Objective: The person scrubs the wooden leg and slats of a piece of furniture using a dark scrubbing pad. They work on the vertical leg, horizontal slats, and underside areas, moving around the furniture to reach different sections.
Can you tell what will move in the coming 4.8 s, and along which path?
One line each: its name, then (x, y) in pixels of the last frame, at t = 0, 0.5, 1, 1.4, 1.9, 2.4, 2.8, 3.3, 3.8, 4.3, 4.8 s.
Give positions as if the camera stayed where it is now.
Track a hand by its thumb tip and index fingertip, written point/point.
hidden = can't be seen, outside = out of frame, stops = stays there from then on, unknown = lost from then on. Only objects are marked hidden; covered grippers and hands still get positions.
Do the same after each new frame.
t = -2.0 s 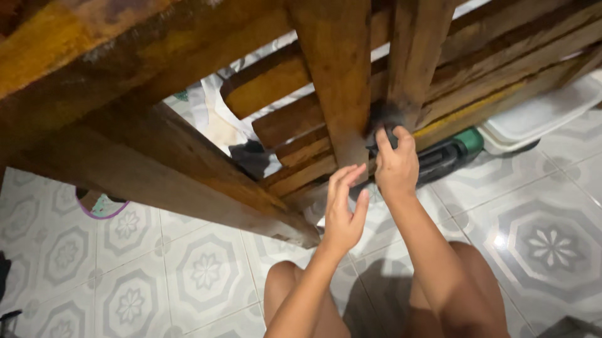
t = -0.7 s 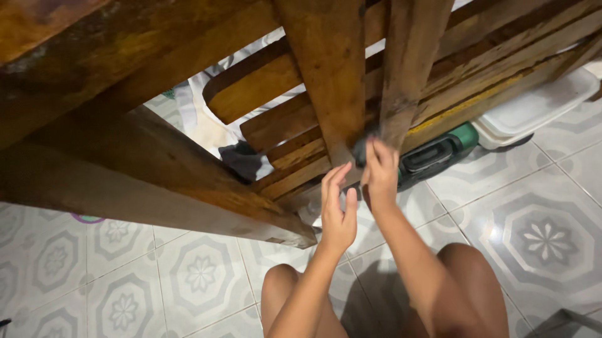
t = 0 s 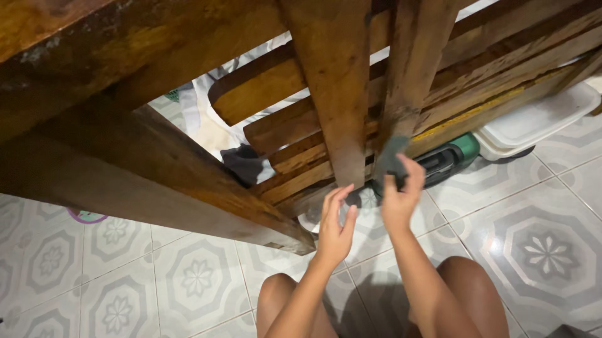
dark scrubbing pad: (391, 161) (374, 176) (370, 175) (376, 193) (365, 202) (428, 72) (428, 52) (431, 95) (423, 64) (380, 75) (370, 41)
left hand: (353, 208)/(350, 188) (351, 212)/(349, 198) (348, 207)/(345, 192) (349, 207)/(346, 193) (355, 216)/(352, 201) (419, 192)/(402, 131) (491, 178)/(465, 91) (476, 159)/(450, 84) (441, 147)/(399, 84) (415, 155)/(370, 105) (409, 163)/(361, 112)
right hand: (388, 175)/(397, 159) (382, 196)/(381, 172) (379, 195)/(380, 178) (383, 197)/(383, 185) (369, 211)/(369, 200) (409, 98)/(446, 56) (403, 95)/(425, 32) (395, 140)/(409, 91) (392, 103)/(396, 57) (353, 117)/(377, 76) (367, 98)/(371, 43)

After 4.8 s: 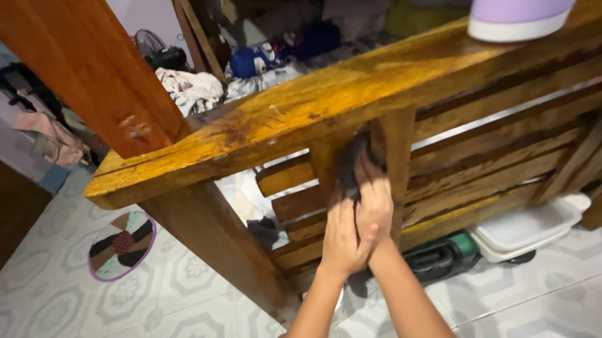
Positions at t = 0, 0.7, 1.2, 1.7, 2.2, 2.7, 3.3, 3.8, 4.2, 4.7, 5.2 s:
dark scrubbing pad: (357, 164) (366, 164) (413, 199) (418, 215) (359, 195) (337, 200) (333, 211) (309, 215) (293, 232) (329, 249) (309, 227)
left hand: (376, 228)/(351, 197) (371, 227)/(356, 195) (420, 230)/(403, 188) (431, 250)/(412, 214) (367, 248)/(348, 219) (326, 242)/(316, 222) (300, 241)/(293, 220) (292, 242)/(285, 222) (284, 240)/(283, 226) (319, 215)/(319, 208) (309, 233)/(315, 229)
right hand: (355, 190)/(357, 166) (375, 190)/(373, 169) (410, 205)/(413, 187) (403, 242)/(399, 219) (362, 217)/(351, 196) (333, 214)/(342, 194) (323, 228)/(332, 208) (317, 238)/(313, 206) (301, 245)/(297, 226) (341, 255)/(336, 235) (321, 248)/(312, 220)

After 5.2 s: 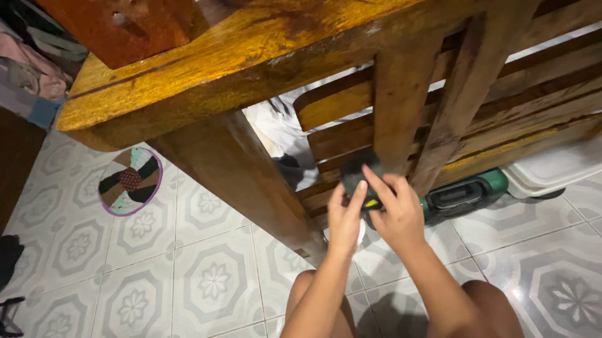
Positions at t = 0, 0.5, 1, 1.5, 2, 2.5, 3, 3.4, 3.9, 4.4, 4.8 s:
dark scrubbing pad: (361, 178) (377, 174) (380, 177) (381, 180) (441, 203) (492, 131) outside hidden outside outside (585, 214)
left hand: (361, 186)/(365, 180) (372, 149)/(366, 153) (380, 176)/(372, 164) (384, 181)/(376, 171) (425, 188)/(419, 176) (505, 131)/(497, 119) outside unknown
right hand: (377, 204)/(369, 171) (394, 203)/(399, 175) (419, 179)/(415, 159) (421, 182)/(418, 163) (450, 187)/(445, 181) (489, 138)/(499, 126) outside unknown

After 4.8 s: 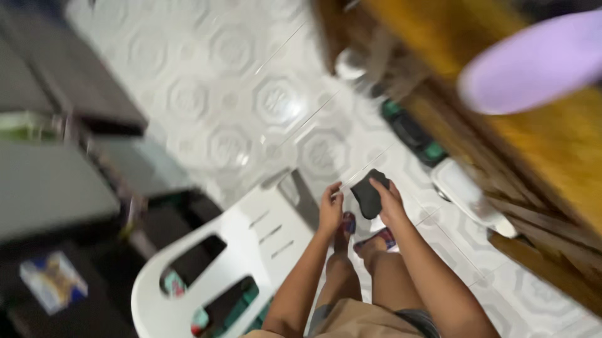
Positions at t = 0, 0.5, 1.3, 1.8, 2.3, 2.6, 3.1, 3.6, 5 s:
dark scrubbing pad: (370, 193) (305, 208) (311, 152) (393, 104) (388, 116) (381, 115) (378, 135) (428, 139) (424, 148)
white plastic chair: (249, 246) (251, 216) (255, 166) (263, 135) stops
left hand: (341, 196)/(340, 187) (286, 210)/(279, 217) (298, 145)/(292, 143) (356, 125)/(353, 107) (371, 129)/(374, 123) (378, 123)/(376, 116) (379, 129)/(379, 127) (383, 134)/(389, 125) (380, 133)/(387, 120)
right hand: (377, 186)/(376, 182) (307, 197)/(306, 189) (303, 138)/(307, 135) (380, 107)/(389, 98) (386, 121)/(382, 105) (386, 118)/(386, 104) (383, 131)/(391, 126) (425, 136)/(426, 127) (417, 145)/(424, 141)

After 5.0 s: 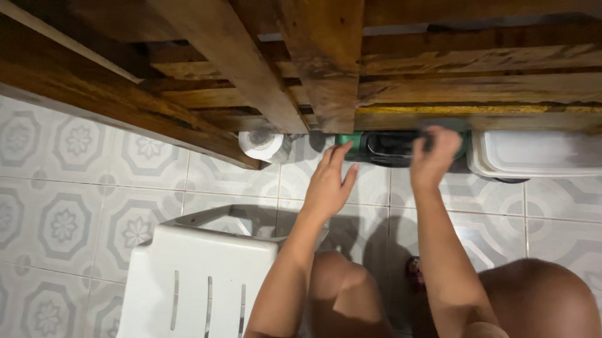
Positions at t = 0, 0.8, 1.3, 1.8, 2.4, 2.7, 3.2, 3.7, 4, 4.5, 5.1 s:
dark scrubbing pad: (438, 136) (370, 136) (385, 136) (382, 145) outside (556, 125) outside (519, 140) (559, 128) (359, 150) (464, 141)
left hand: (356, 166)/(350, 141) (358, 165)/(350, 140) (356, 165)/(348, 140) (364, 169)/(358, 145) (511, 168)/(511, 146) (474, 153)/(469, 138) (450, 145)/(445, 135) (443, 143)/(435, 136) (446, 150)/(437, 144) (346, 167)/(351, 156) (366, 157)/(368, 147)
right hand: (423, 140)/(430, 128) (360, 147)/(366, 132) (378, 141)/(389, 132) (385, 139)/(390, 128) outside (550, 123)/(572, 113) outside (530, 148)/(551, 133) (564, 125)/(597, 117) (360, 144)/(362, 137) (455, 149)/(489, 126)

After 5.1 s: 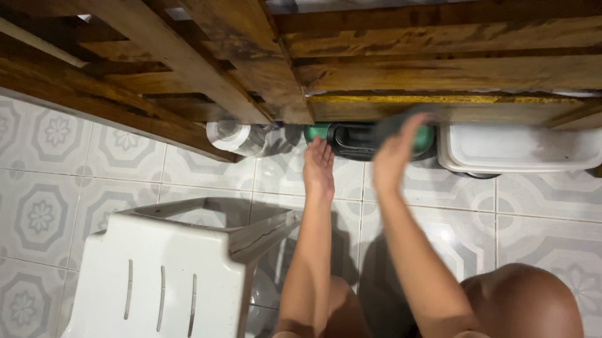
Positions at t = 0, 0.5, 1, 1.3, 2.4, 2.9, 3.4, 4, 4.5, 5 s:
dark scrubbing pad: (400, 130) (506, 119) outside (459, 67) (433, 75) outside outside (595, 125) outside outside
left hand: (310, 145)/(318, 135) (364, 145)/(372, 126) (472, 116)/(470, 63) (362, 126)/(359, 87) (417, 129)/(404, 86) outside outside/(598, 151) (504, 170)/(505, 139) (468, 152)/(471, 121) (463, 155)/(473, 116)
right hand: (392, 138)/(423, 114) (520, 127)/(521, 118) outside (413, 84)/(467, 58) (439, 101)/(420, 80) outside outside outside outside outside

